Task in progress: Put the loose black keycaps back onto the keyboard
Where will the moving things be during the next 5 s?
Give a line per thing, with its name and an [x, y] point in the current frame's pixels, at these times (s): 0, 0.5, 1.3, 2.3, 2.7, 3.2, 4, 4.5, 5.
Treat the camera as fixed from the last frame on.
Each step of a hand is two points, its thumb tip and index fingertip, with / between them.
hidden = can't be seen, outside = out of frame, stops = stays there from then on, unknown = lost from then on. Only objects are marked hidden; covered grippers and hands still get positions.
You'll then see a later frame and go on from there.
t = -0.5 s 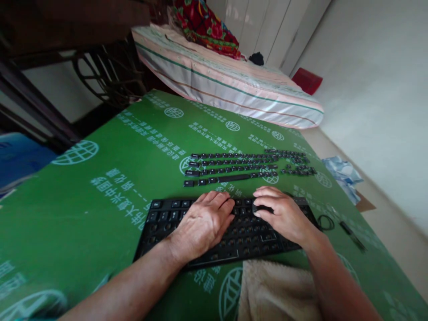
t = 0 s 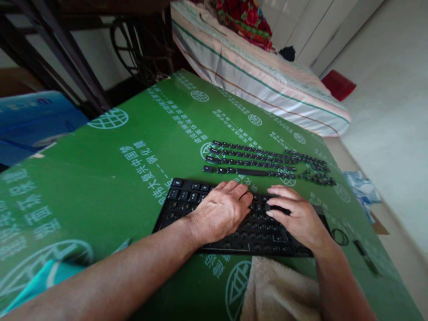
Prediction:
left hand: [250, 209]/[251, 201] [251, 209]/[251, 202] [251, 209]/[251, 202] [251, 209]/[250, 201] [251, 209]/[251, 201] [259, 225]/[269, 210] [258, 222]/[267, 208] stops

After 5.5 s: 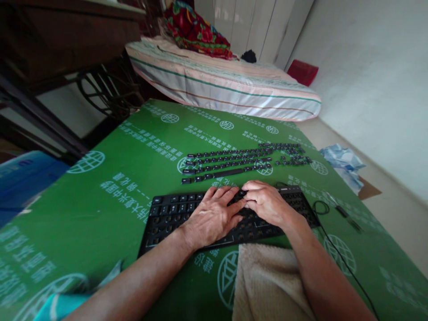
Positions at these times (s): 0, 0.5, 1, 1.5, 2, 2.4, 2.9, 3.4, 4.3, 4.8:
left hand: [240, 217]/[246, 203] [240, 217]/[245, 199] [240, 216]/[247, 203] [240, 215]/[246, 204] [240, 215]/[246, 204] [241, 215]/[247, 204] [239, 214]/[245, 196] [234, 208]/[237, 195] [223, 198]/[229, 190] [203, 181]/[207, 177]
right hand: [245, 201]/[244, 208] [246, 201]/[244, 206] [248, 201]/[246, 207] [246, 203]/[245, 206] [249, 202]/[243, 204] [257, 191]/[250, 190] [262, 185]/[256, 186] [250, 203]/[246, 201] [251, 200]/[246, 195] [244, 211]/[238, 202]

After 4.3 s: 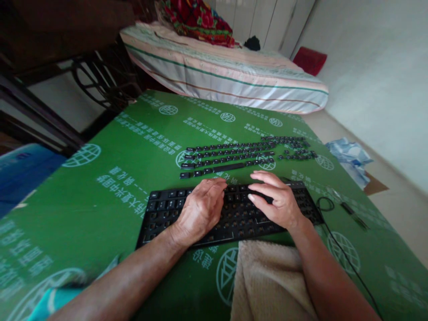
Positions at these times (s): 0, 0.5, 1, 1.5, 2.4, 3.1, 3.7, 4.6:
left hand: [223, 194]/[229, 186] [201, 176]/[205, 172] [201, 176]/[204, 171] [226, 205]/[232, 199] [223, 202]/[226, 202] [221, 202]/[227, 198] [219, 201]/[227, 195] [217, 201]/[225, 196]
right hand: [252, 196]/[246, 191] [244, 207]/[239, 198] [253, 195]/[247, 190] [247, 203]/[243, 200] [260, 187]/[252, 185] [264, 180]/[257, 180] [267, 174]/[259, 174] [265, 138]/[262, 141]

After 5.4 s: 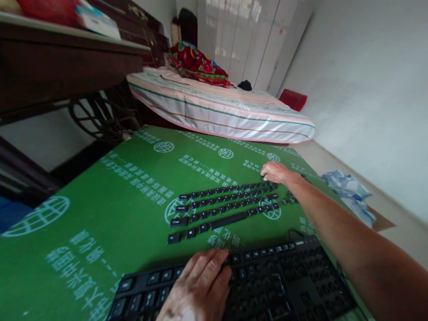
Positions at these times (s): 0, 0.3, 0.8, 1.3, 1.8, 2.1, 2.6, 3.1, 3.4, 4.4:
black keycap: [263, 177] [263, 176] [256, 180] [280, 252] [270, 265] [268, 264] [267, 264] [266, 263] [266, 262] [263, 256]
left hand: [223, 287]/[235, 272] [223, 286]/[234, 272] [223, 284]/[234, 275] [231, 287]/[237, 273] [233, 288]/[238, 274] [233, 290]/[238, 276] [234, 290]/[238, 277] [234, 289]/[239, 276] [234, 289]/[239, 276] [257, 299]/[266, 267]
right hand: [265, 180]/[263, 179] [265, 180]/[264, 180] [258, 184]/[255, 181] [284, 263]/[278, 252] [273, 271]/[268, 269] [270, 269]/[266, 268] [269, 269]/[270, 271] [268, 268]/[266, 268] stops

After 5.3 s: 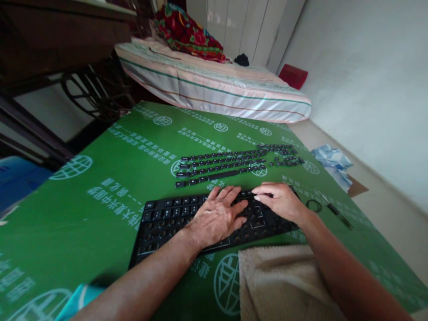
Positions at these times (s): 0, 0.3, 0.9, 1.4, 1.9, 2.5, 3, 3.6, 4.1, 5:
black keyboard: [221, 222] [221, 222] [221, 222] [221, 222] [221, 222] [221, 222] [221, 222] [218, 218] [211, 218] [207, 217]
left hand: [244, 218]/[247, 204] [243, 218]/[246, 202] [242, 216]/[246, 202] [242, 217]/[246, 200] [242, 217]/[245, 202] [241, 218]/[244, 199] [240, 217]/[243, 199] [236, 218]/[240, 199] [227, 218]/[234, 199] [223, 217]/[231, 199]
right hand: [256, 195]/[251, 197] [271, 184]/[267, 185] [279, 181]/[274, 182] [280, 182]/[275, 182] [282, 181]/[277, 181] [287, 180]/[283, 180] [289, 180]/[285, 179] [285, 181]/[282, 181] [279, 182]/[276, 181] [279, 181]/[275, 180]

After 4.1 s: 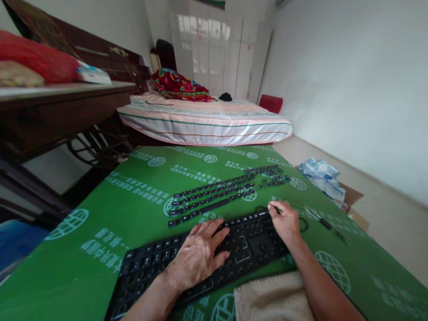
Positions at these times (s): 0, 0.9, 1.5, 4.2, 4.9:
black keycap: hidden hidden hidden [243, 167] [252, 208]
right hand: [270, 206]/[268, 205] [269, 205]/[267, 204] [272, 203]/[272, 202] [245, 169]/[244, 170] [253, 211]/[250, 210]

